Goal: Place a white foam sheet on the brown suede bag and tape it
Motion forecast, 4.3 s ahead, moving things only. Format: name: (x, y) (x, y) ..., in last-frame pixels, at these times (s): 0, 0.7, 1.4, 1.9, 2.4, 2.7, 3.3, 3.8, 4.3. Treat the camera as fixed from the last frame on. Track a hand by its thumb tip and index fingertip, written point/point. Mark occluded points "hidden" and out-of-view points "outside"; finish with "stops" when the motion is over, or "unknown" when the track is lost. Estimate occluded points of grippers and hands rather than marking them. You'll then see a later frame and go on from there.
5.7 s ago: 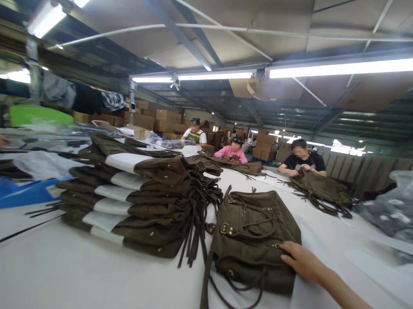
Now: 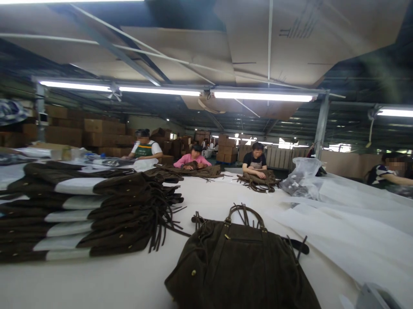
brown suede bag: (242, 270) (240, 256) (237, 258) (245, 253) (244, 255) (242, 254) (240, 240) (238, 237) (244, 240)

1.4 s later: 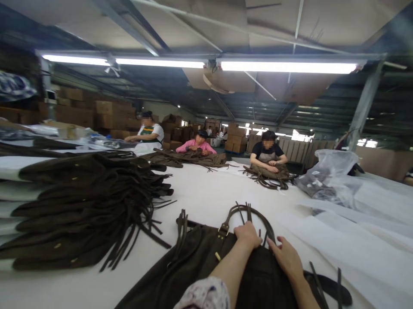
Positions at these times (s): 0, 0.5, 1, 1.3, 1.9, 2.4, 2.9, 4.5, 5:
brown suede bag: (232, 276) (243, 275) (241, 274) (239, 271) (237, 261) (233, 262) (242, 264) (242, 277) (234, 271)
left hand: (259, 231)/(251, 227) (260, 231)/(265, 233) (239, 219)/(237, 209) unknown
right hand: (270, 237)/(276, 238) (278, 237)/(274, 223) (274, 239)/(272, 233) (274, 239)/(272, 232) (271, 224)/(294, 209) (258, 224)/(259, 208) (278, 216)/(276, 218) outside unknown

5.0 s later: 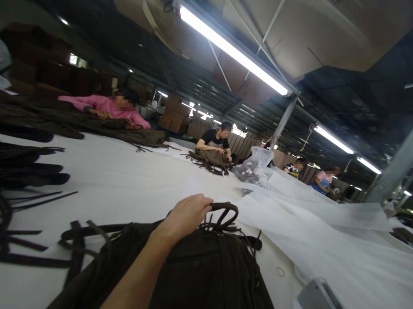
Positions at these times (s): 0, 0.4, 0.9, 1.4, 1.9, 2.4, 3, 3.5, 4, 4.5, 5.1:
brown suede bag: (181, 273) (179, 276) (164, 277) (165, 271) (156, 274) (159, 265) stops
small white strip of tape: (266, 277) (240, 262) (205, 242) (213, 231) (220, 215) (227, 199) (219, 202) (218, 200) (215, 203) stops
left hand: (209, 206)/(214, 207) (206, 209)/(209, 214) (204, 209)/(209, 202) (212, 206)/(215, 212) (221, 209)/(220, 213) (219, 199)/(216, 206) (213, 197)/(216, 199) (213, 198)/(217, 201) (211, 197)/(214, 200) stops

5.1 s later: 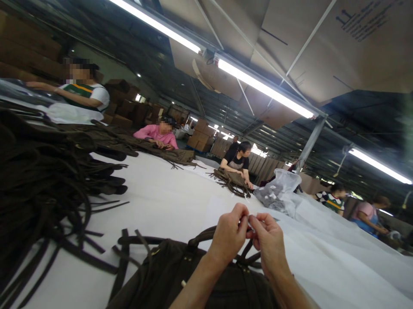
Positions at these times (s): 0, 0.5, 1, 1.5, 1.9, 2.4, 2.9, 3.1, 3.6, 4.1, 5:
brown suede bag: (199, 282) (200, 281) (199, 283) (199, 283) (199, 282) (200, 284) (199, 287) (201, 292) (205, 302) outside outside
small white strip of tape: (250, 224) (252, 220) (249, 218) (249, 218) (248, 218) (247, 222) (246, 217) (247, 210) (248, 246) stops
left hand: (246, 218)/(249, 221) (245, 218)/(249, 223) (241, 218)/(246, 220) (241, 220)/(246, 221) (241, 220)/(246, 221) (240, 218)/(243, 219) (240, 219)/(246, 222) (238, 218)/(246, 215) (219, 245)/(221, 227) (220, 258)/(223, 250) unknown
right hand: (250, 216)/(254, 220) (251, 216)/(253, 217) (250, 220)/(252, 213) (250, 216)/(254, 214) (248, 216)/(252, 213) (245, 214)/(245, 218) (253, 195)/(254, 200) (258, 191)/(259, 194) (226, 257)/(223, 238) outside/(209, 291) unknown

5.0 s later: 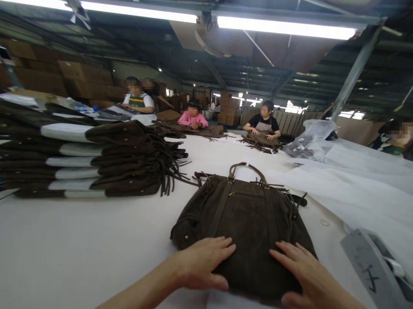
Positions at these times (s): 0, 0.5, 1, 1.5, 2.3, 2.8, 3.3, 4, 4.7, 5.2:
brown suede bag: (244, 232) (242, 228) (245, 225) (246, 219) (249, 217) (249, 217) (249, 218) (249, 220) (245, 213) (244, 211)
left hand: (228, 289)/(237, 247) (213, 267)/(215, 235) (212, 242)/(208, 226) (216, 220)/(212, 213) (250, 230)/(243, 222) (228, 227)/(232, 227) (225, 223)/(227, 228) (215, 243)/(223, 242) (257, 263)/(271, 238) (254, 257)/(270, 236)
right hand: (285, 307)/(271, 253) (286, 267)/(285, 247) (285, 255)/(290, 245) (279, 239)/(285, 238) (267, 246)/(266, 219) (276, 249)/(268, 247) (274, 250)/(268, 250) (277, 265)/(266, 260) (286, 254)/(273, 244) (318, 257)/(309, 257)

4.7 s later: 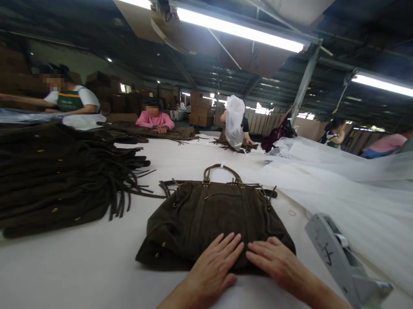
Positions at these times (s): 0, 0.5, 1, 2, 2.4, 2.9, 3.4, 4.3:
brown suede bag: (219, 225) (218, 223) (217, 224) (220, 224) (217, 224) (222, 235) (222, 236) (222, 231)
left hand: (234, 279)/(247, 247) (231, 272)/(246, 245) (239, 268)/(244, 253) (236, 274)/(248, 246) (236, 278)/(248, 247) (230, 290)/(233, 279) (161, 267)/(150, 248) (175, 239)/(167, 234)
right hand: (262, 261)/(250, 253) (291, 254)/(283, 256) (298, 272)/(286, 266) (303, 246)/(298, 255) (249, 231)/(239, 218) (220, 270)/(219, 234) (217, 286)/(213, 242) (210, 281)/(200, 263)

